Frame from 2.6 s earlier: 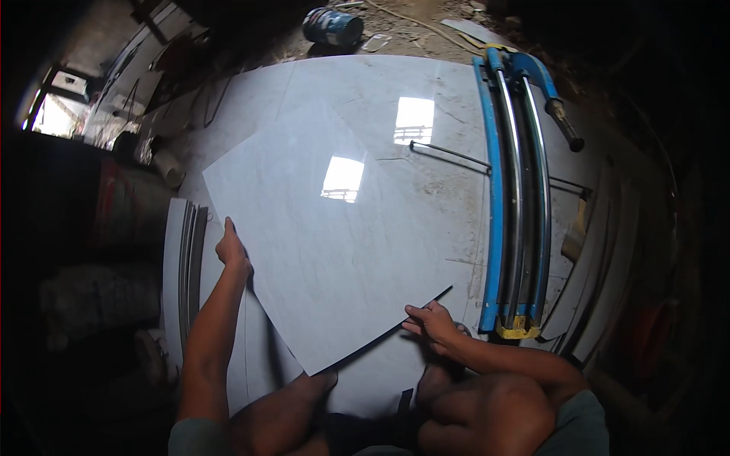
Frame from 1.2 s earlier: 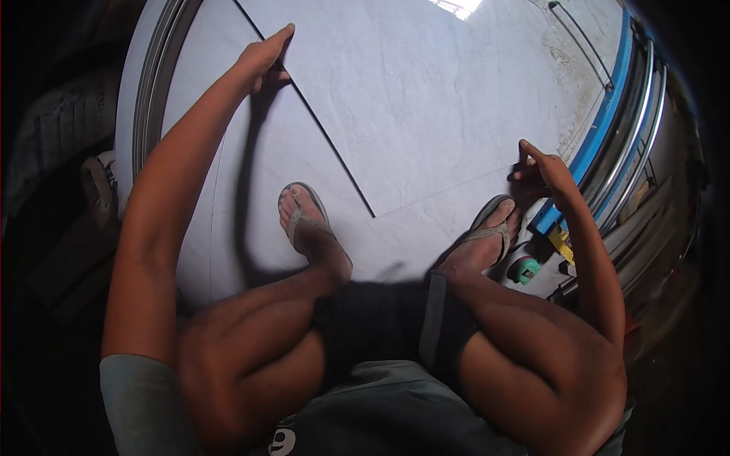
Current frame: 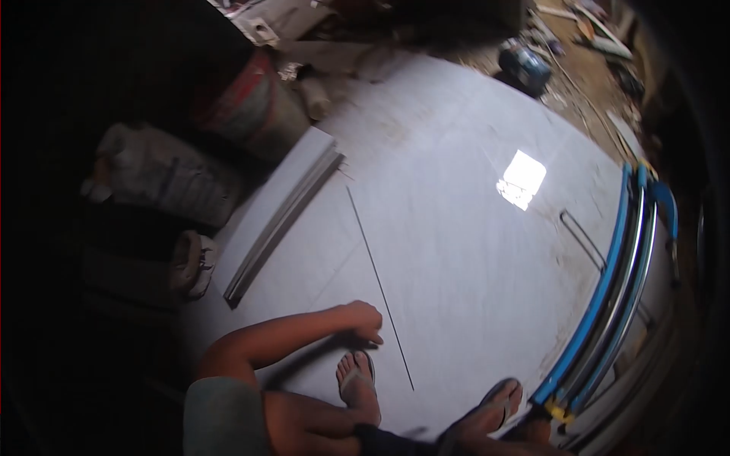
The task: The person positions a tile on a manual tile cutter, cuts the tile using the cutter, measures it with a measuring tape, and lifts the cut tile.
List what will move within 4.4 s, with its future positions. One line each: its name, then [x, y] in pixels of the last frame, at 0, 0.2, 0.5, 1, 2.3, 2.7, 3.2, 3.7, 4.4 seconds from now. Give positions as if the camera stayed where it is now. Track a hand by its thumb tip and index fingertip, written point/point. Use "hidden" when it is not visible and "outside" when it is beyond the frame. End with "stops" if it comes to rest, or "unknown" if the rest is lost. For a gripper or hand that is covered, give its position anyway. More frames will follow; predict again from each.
green tape measure with yellow blade: hidden hidden [519, 391] [440, 316] [343, 214] [355, 215] [334, 218] [326, 217] [309, 226]
left hand: [380, 343]/[365, 333] [389, 340]/[375, 329] [436, 345]/[431, 330] [450, 329]/[454, 325] [349, 209]/[348, 215] [363, 214]/[354, 203] [341, 216]/[340, 211] [329, 217]/[327, 211] [343, 201]/[342, 203]
right hand: [512, 430]/[521, 424] [515, 421]/[527, 414] [511, 404]/[526, 389] [443, 343]/[458, 314] [373, 196]/[377, 176] [358, 202]/[369, 209] [379, 188]/[388, 193] [387, 175]/[394, 180] [381, 190]/[381, 179]

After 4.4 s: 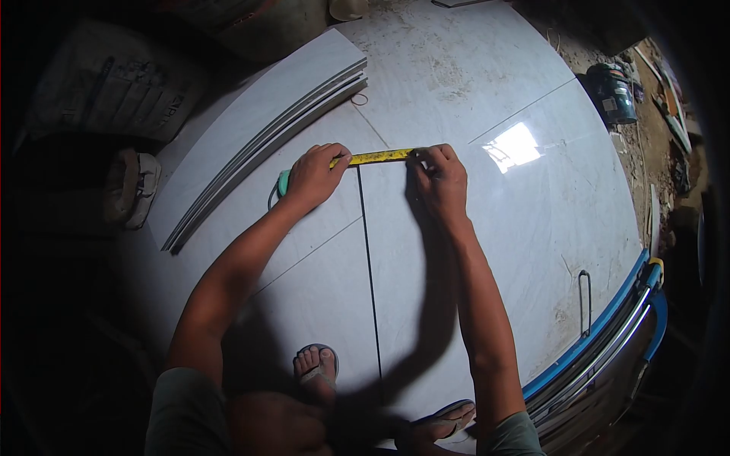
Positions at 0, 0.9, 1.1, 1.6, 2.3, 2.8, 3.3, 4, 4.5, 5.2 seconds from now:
large white marble-pattern tile: [471, 260] [471, 260] [471, 260] [471, 260] [471, 260] [471, 260] [471, 260] [471, 260] [471, 260] [466, 289]
green tape measure with yellow blade: [285, 182] [286, 181] [285, 180] [286, 178] [287, 178] [286, 181] [286, 180] [287, 180] [287, 185] [304, 244]
left hand: [347, 157]/[343, 157] [350, 157]/[346, 155] [350, 156]/[346, 156] [351, 156]/[349, 157] [351, 157]/[348, 156] [352, 158]/[350, 160] [352, 158]/[349, 159] [350, 158]/[349, 160] [341, 149]/[338, 151] [329, 181]/[335, 184]
right hand: [411, 163]/[417, 148] [411, 160]/[412, 150] [412, 161]/[412, 149] [411, 158]/[413, 150] [414, 163]/[412, 151] [414, 158]/[414, 152] [412, 156]/[415, 152] [412, 158]/[415, 154] [423, 181]/[431, 154] [422, 412]/[417, 387]

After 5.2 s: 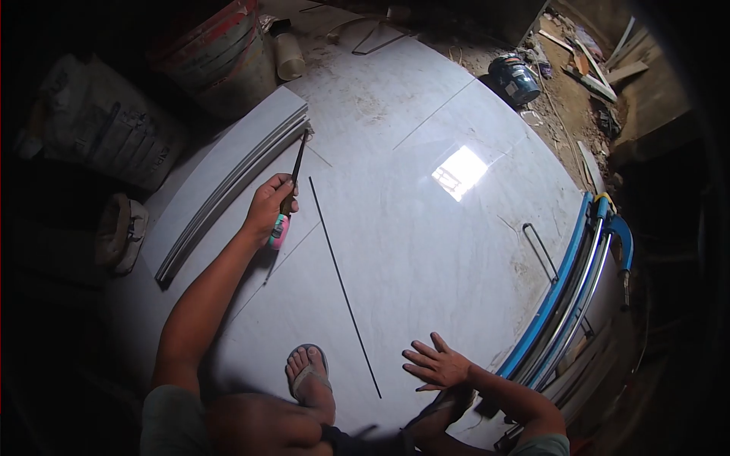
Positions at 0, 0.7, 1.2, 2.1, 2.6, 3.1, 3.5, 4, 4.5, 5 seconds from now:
large white marble-pattern tile: [420, 262] [416, 231] [414, 256] stops
green tape measure with yellow blade: [278, 231] [293, 307] [313, 382] [331, 390] stops
left hand: [291, 181]/[296, 185] [337, 267]/[336, 271] [359, 355]/[356, 355] [363, 356]/[361, 357] [364, 357]/[362, 358] unknown
right hand: [420, 390]/[405, 364] [410, 352]/[404, 320] [405, 354]/[405, 343] [412, 358]/[407, 347] stops

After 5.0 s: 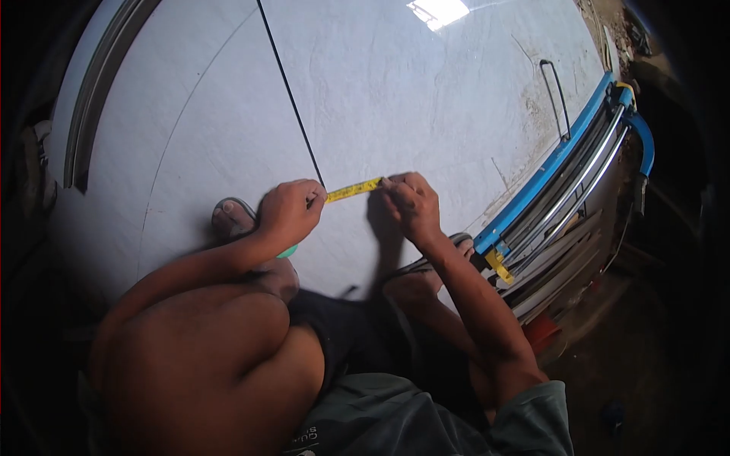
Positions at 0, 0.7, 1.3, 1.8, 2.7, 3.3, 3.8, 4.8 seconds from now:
large white marble-pattern tile: [392, 51] [392, 51] [392, 51] [392, 51] [427, 16] [427, 19] [445, 22] [522, 63]
green tape measure with yellow blade: [287, 251] [287, 251] [247, 238] [208, 217] [196, 209] stops
left hand: [318, 197]/[318, 198] [320, 196]/[319, 198] [305, 212]/[302, 211] [240, 198]/[239, 196] [311, 152]/[287, 127] [282, 148]/[277, 138] [473, 113]/[454, 64] [599, 181]/[569, 148]
right hand: [387, 195]/[385, 184] [390, 197]/[387, 189] [498, 233]/[500, 218] [512, 179]/[523, 155] [502, 135]/[519, 136] [504, 129]/[501, 150] [531, 134]/[528, 154] [565, 200]/[553, 206]

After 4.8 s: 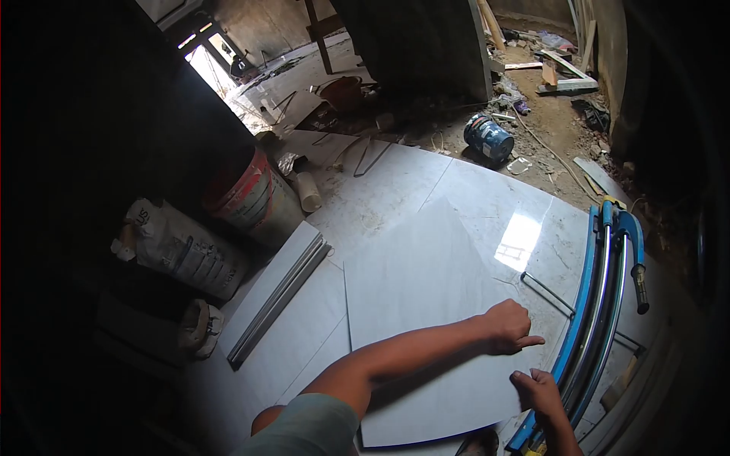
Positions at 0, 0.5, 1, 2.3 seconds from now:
large white marble-pattern tile: [433, 319] [424, 317] [412, 310] [369, 308]
left hand: [541, 341]/[508, 339] [538, 339]/[502, 335] [524, 332]/[484, 330] [401, 254]/[373, 289]
right hand: [516, 373]/[514, 382] [507, 381]/[508, 386] [494, 386]/[510, 392] [472, 446]/[488, 413]

